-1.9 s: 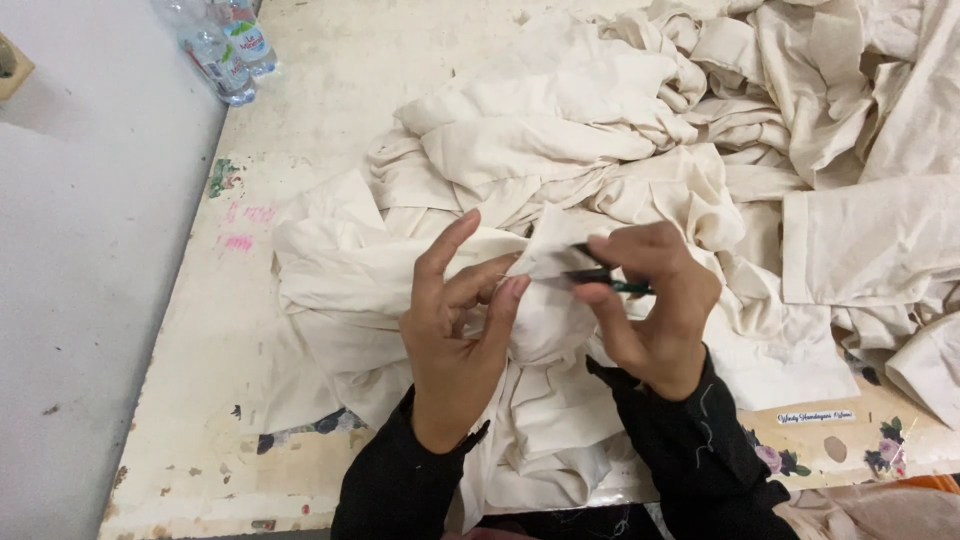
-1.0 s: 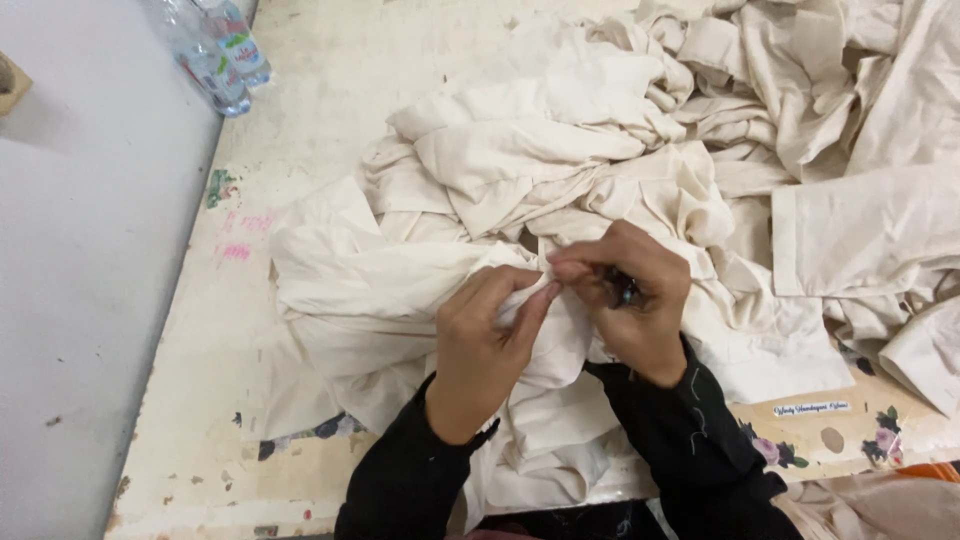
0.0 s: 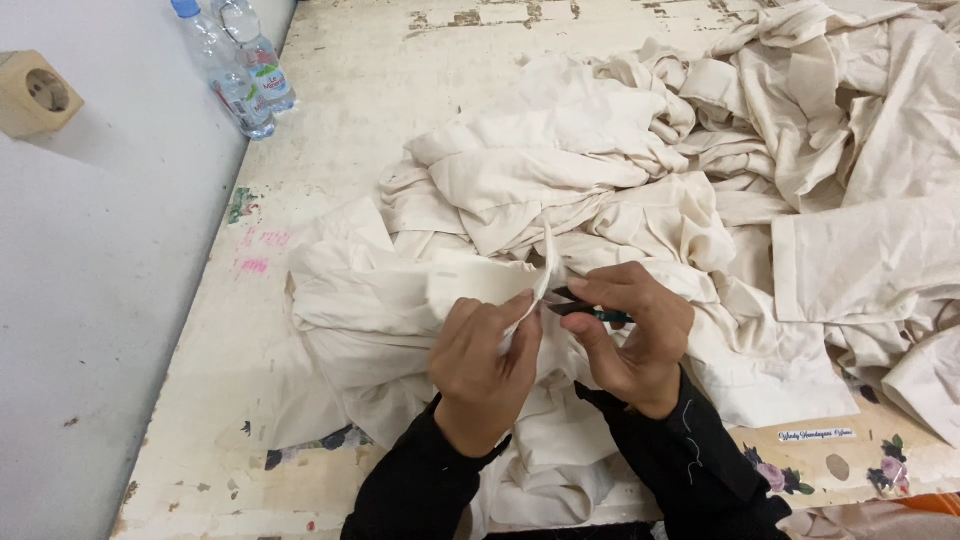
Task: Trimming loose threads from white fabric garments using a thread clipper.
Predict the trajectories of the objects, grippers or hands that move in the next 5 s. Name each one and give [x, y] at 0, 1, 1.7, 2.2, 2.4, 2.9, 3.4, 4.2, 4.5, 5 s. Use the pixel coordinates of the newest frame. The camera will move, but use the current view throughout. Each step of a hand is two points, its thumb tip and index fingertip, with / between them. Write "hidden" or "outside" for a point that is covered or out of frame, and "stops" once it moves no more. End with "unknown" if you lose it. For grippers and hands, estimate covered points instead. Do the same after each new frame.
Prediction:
black and teal thread clipper: [588, 309] [584, 327] [624, 249] [607, 308] [578, 324] [550, 317] [540, 317] [612, 335] [586, 347] [587, 360]
white long-sleeved garment: [487, 285] [543, 314] [499, 280] [516, 288] [517, 290] [513, 286] [514, 288] [533, 308] [536, 341] [543, 337]
left hand: [532, 302]/[530, 301] [528, 257]/[601, 302] [470, 279]/[436, 231] [500, 331]/[500, 306] [501, 338]/[507, 298] [497, 321]/[551, 278] [509, 320]/[559, 282] [490, 285]/[550, 278] [530, 296]/[553, 338] [526, 314]/[517, 346]
right hand: [565, 315]/[580, 286] [569, 334]/[544, 312] [577, 231]/[585, 221] [544, 277]/[555, 254] [528, 350]/[550, 263] [528, 325]/[540, 295] [535, 317]/[537, 302] [555, 302]/[564, 295] [533, 306]/[535, 290] [559, 310]/[552, 302]

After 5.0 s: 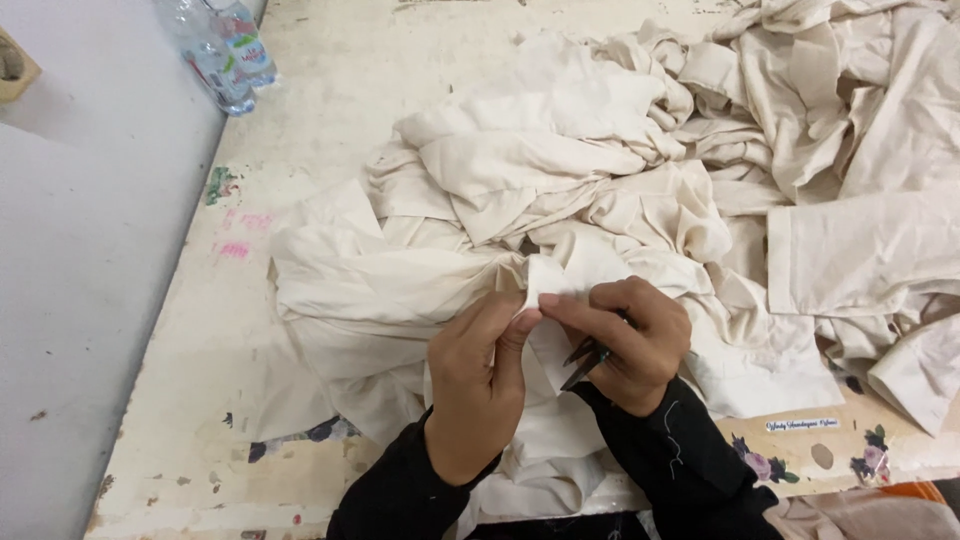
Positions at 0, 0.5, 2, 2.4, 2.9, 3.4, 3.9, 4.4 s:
black and teal thread clipper: [588, 357] [592, 301] [680, 318] [678, 285] [635, 318] [640, 300] [743, 239] [686, 241]
white long-sleeved garment: [543, 333] [537, 346] [542, 326] [535, 326] [551, 353] [552, 344] [567, 284] [525, 253]
left hand: [526, 310]/[516, 343] [517, 303]/[481, 356] [534, 282]/[515, 302] [506, 287]/[502, 278] [537, 296]/[548, 301] [533, 290]/[533, 313] [549, 260]/[545, 267] [512, 313]/[495, 236]
right hand: [559, 304]/[552, 296] [581, 333]/[584, 273] [616, 297]/[654, 219] [601, 268]/[614, 253] [559, 284]/[573, 266] [627, 298]/[623, 244] [719, 202]/[681, 224] [672, 212]/[648, 163]

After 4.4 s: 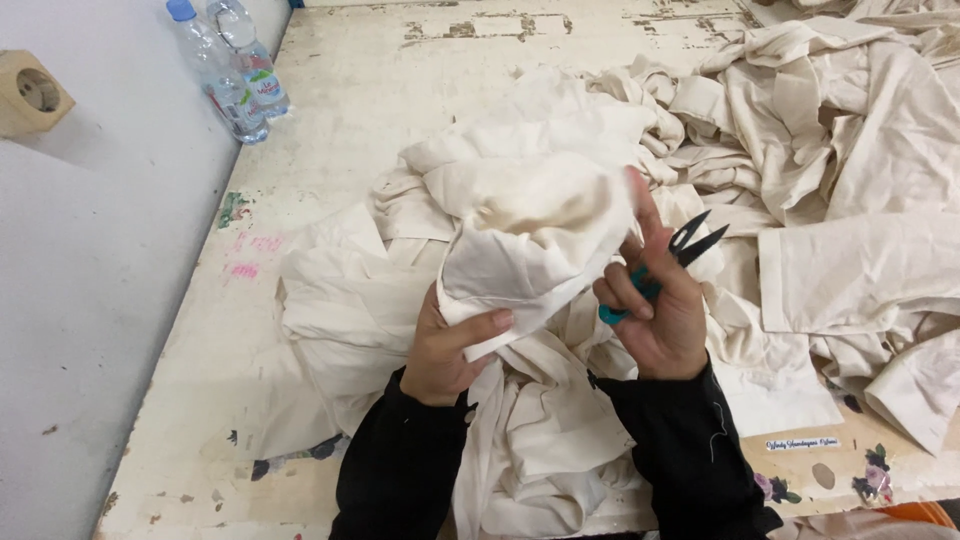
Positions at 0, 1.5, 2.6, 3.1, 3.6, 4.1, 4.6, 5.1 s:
black and teal thread clipper: [672, 258] [642, 313] [591, 318] [649, 305] [601, 311] [680, 289] [592, 255] [639, 344]
white long-sleeved garment: [522, 270] [522, 303] [514, 302] [501, 291] [515, 297] [523, 278] [506, 289] [499, 301]
left hand: [510, 326]/[494, 254] [493, 319]/[447, 217] [493, 324]/[467, 240] [521, 334]/[433, 208] [512, 390]/[473, 269] [493, 272]/[482, 247] [461, 287]/[525, 250] [524, 350]/[525, 300]
right hand: [658, 230]/[635, 186] [654, 383]/[623, 302] [577, 336]/[581, 302] [609, 269]/[633, 266] [559, 291]/[558, 317] [634, 280]/[633, 276] [544, 257]/[547, 221] [585, 335]/[609, 282]

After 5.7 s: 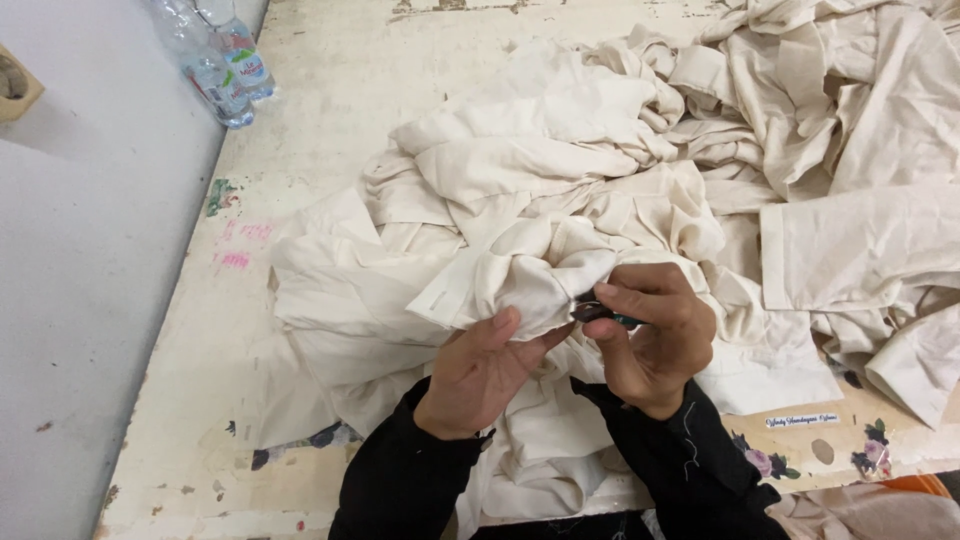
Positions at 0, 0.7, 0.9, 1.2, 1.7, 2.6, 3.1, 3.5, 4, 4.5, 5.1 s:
black and teal thread clipper: [600, 310] [631, 334] [608, 353] [640, 344] [581, 318] [590, 325] [596, 314] [576, 260] [569, 318] [754, 241] [668, 231]
white long-sleeved garment: [513, 282] [497, 285] [493, 288] [472, 284] [473, 285] [485, 302] [489, 308] [500, 387] [476, 343] [512, 343] [517, 279]
left hand: [519, 313]/[560, 261] [552, 315]/[565, 321] [536, 312]/[538, 284] [501, 300]/[512, 266] [497, 297]/[511, 269] [521, 333]/[517, 303] [533, 345]/[525, 316] [529, 309]/[559, 314] [439, 242]/[429, 239] [455, 324]/[489, 302] [485, 256]/[470, 263]
right hand: [584, 318]/[600, 289] [580, 290]/[574, 288] [564, 306]/[563, 309] [612, 381]/[609, 336] [570, 333]/[582, 305] [575, 339]/[602, 312] [578, 314]/[594, 311] [568, 279]/[527, 234] [515, 342]/[508, 288] [677, 219]/[690, 225] [602, 210]/[624, 192]

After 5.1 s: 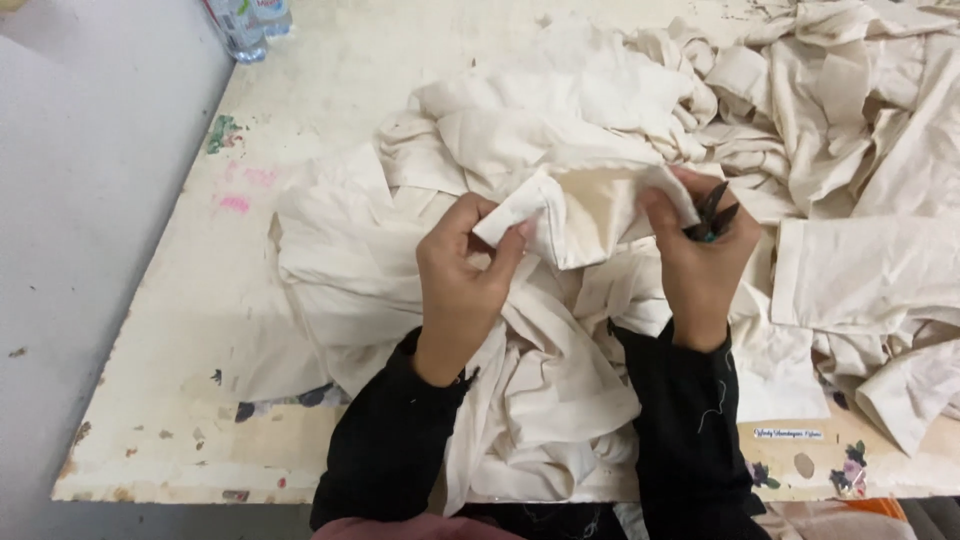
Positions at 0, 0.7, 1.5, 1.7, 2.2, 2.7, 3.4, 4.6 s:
black and teal thread clipper: [711, 219] [679, 271] [672, 280] [672, 278] [660, 283] [675, 285] [659, 267] [869, 263]
white long-sleeved garment: [552, 247] [554, 224] [584, 276] [583, 280] [580, 300] [589, 241] [562, 278] [508, 303]
left hand: [530, 218]/[512, 223] [564, 245]/[561, 264] [572, 246]/[567, 258] [572, 251]/[569, 264] [581, 261]/[581, 254] [606, 281]/[605, 272] [526, 223]/[508, 197] [564, 373]/[567, 361]
right hand: [645, 189]/[671, 174] [599, 219]/[626, 224] [592, 243]/[602, 246] [595, 247]/[602, 248] [589, 265]/[587, 265] [627, 248]/[628, 251] [598, 271]/[605, 207] [895, 201]/[901, 178]

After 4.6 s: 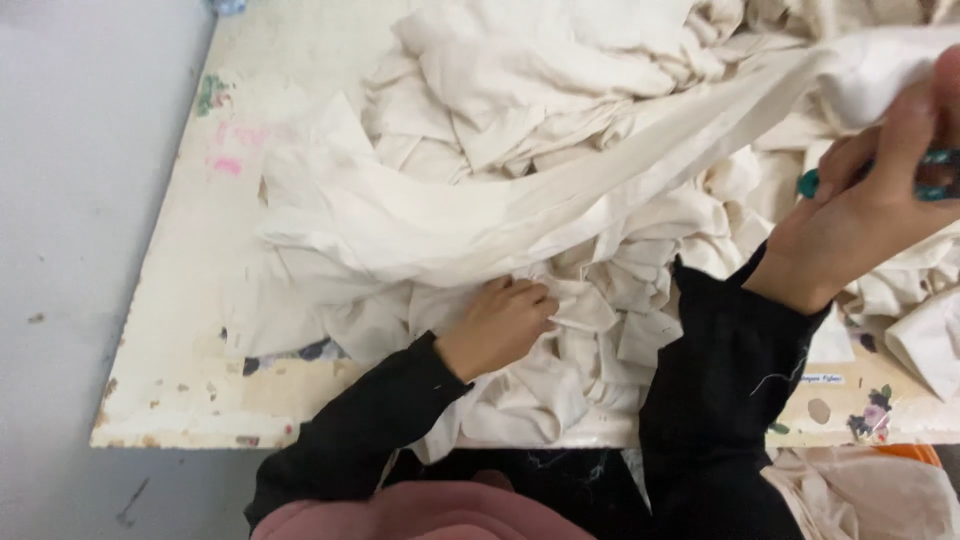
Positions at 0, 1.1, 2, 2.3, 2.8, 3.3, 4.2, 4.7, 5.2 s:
black and teal thread clipper: [885, 175] [629, 275] [636, 213] [608, 220] [597, 217] [614, 253] [652, 229] [673, 215] [623, 243]
white long-sleeved garment: [480, 247] [510, 186] [458, 198] [469, 201] [470, 200] [486, 190] [473, 193] [460, 179] [566, 202]
left hand: [548, 319]/[553, 306] [457, 168]/[596, 235] [515, 227]/[503, 166] [525, 228]/[524, 175] [530, 235]/[536, 204] [548, 264]/[583, 243] [274, 169]/[390, 79] [459, 209]/[416, 209] [546, 256]/[547, 204]
right hand: [920, 94]/[932, 64] [572, 222]/[581, 193] [621, 276]/[608, 228] [581, 242]/[609, 189] [589, 230]/[608, 202] [579, 199]/[583, 196] [629, 266]/[600, 227] [596, 178]/[607, 152] [593, 247]/[636, 213]

